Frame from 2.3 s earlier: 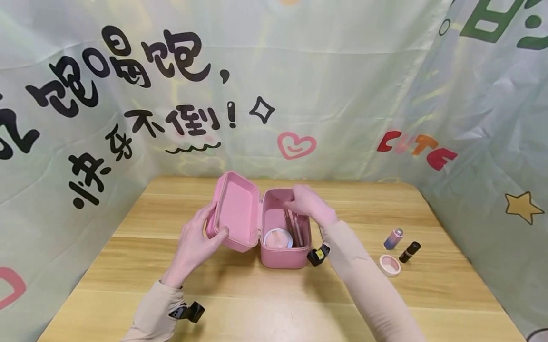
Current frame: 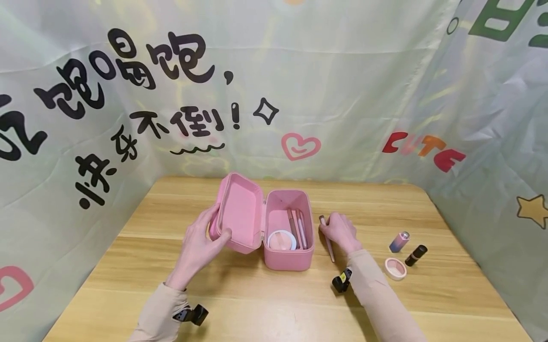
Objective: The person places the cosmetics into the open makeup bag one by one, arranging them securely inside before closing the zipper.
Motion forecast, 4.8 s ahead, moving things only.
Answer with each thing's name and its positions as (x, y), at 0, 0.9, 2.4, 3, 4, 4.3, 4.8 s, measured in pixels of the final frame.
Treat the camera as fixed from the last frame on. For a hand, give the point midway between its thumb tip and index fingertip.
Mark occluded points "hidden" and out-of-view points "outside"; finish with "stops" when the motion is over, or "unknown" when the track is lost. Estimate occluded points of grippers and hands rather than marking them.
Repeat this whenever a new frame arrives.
pale pink makeup brush: (328, 239) (327, 239) (322, 212) (309, 205) (295, 214) (296, 220) (297, 224)
right hand: (331, 231) (329, 227) (324, 195) (309, 190) (299, 194) (299, 197) (300, 204)

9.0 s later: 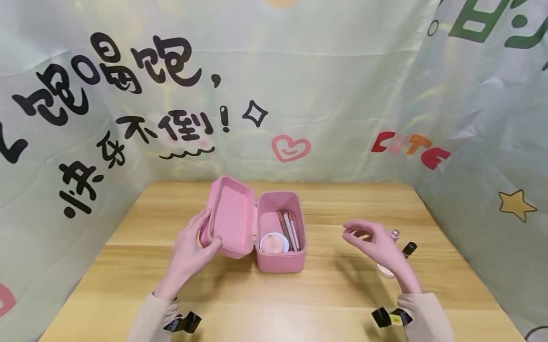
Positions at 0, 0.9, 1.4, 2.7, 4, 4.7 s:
small round blush compact: (384, 269) (384, 269) (387, 267) (380, 267) (337, 242) (316, 222)
right hand: (350, 231) (411, 238) (398, 269) (384, 272) (341, 244) (319, 225)

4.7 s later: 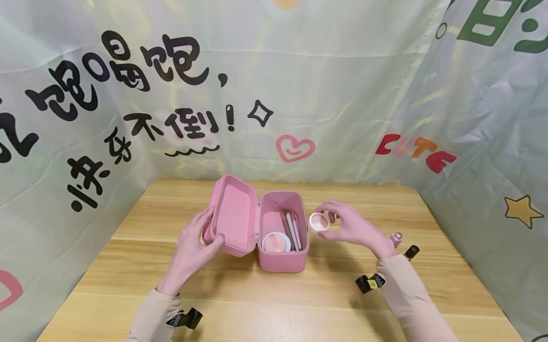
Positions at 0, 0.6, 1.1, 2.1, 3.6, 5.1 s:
small round blush compact: (319, 222) (300, 208) (290, 199) (276, 202) (271, 224) (273, 227)
right hand: (322, 225) (304, 210) (293, 201) (279, 206) (277, 224) (276, 226)

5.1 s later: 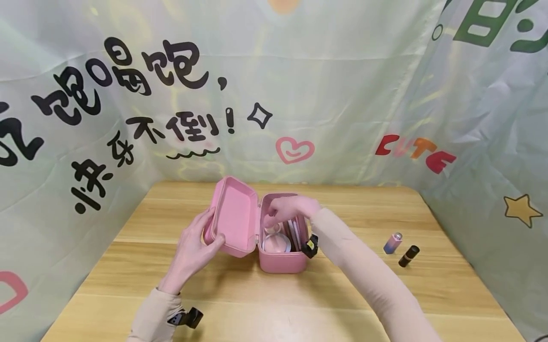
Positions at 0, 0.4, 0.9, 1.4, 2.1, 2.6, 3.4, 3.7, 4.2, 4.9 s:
pink and blue gradient tube: (393, 243) (393, 243) (393, 243) (393, 243) (393, 243) (393, 243) (393, 245) (391, 245) (382, 233) (355, 219)
right hand: (275, 227) (281, 218) (331, 214) (391, 210) (415, 224) (402, 237) (399, 241) (399, 242) (393, 231) (369, 216)

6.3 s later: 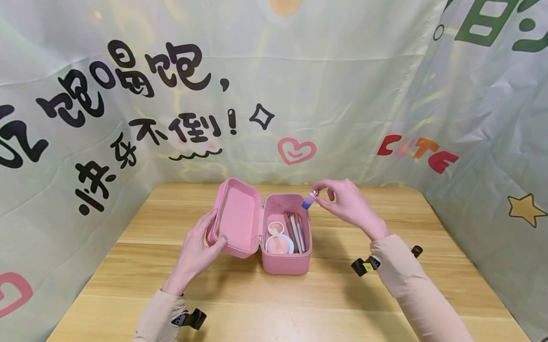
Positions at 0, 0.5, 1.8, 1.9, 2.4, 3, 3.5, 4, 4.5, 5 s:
pink and blue gradient tube: (310, 199) (293, 196) (274, 205) (273, 207) (273, 211) stops
right hand: (317, 196) (298, 192) (278, 199) (278, 201) (279, 206) (278, 207) (277, 206) (275, 199) (293, 197) (334, 214)

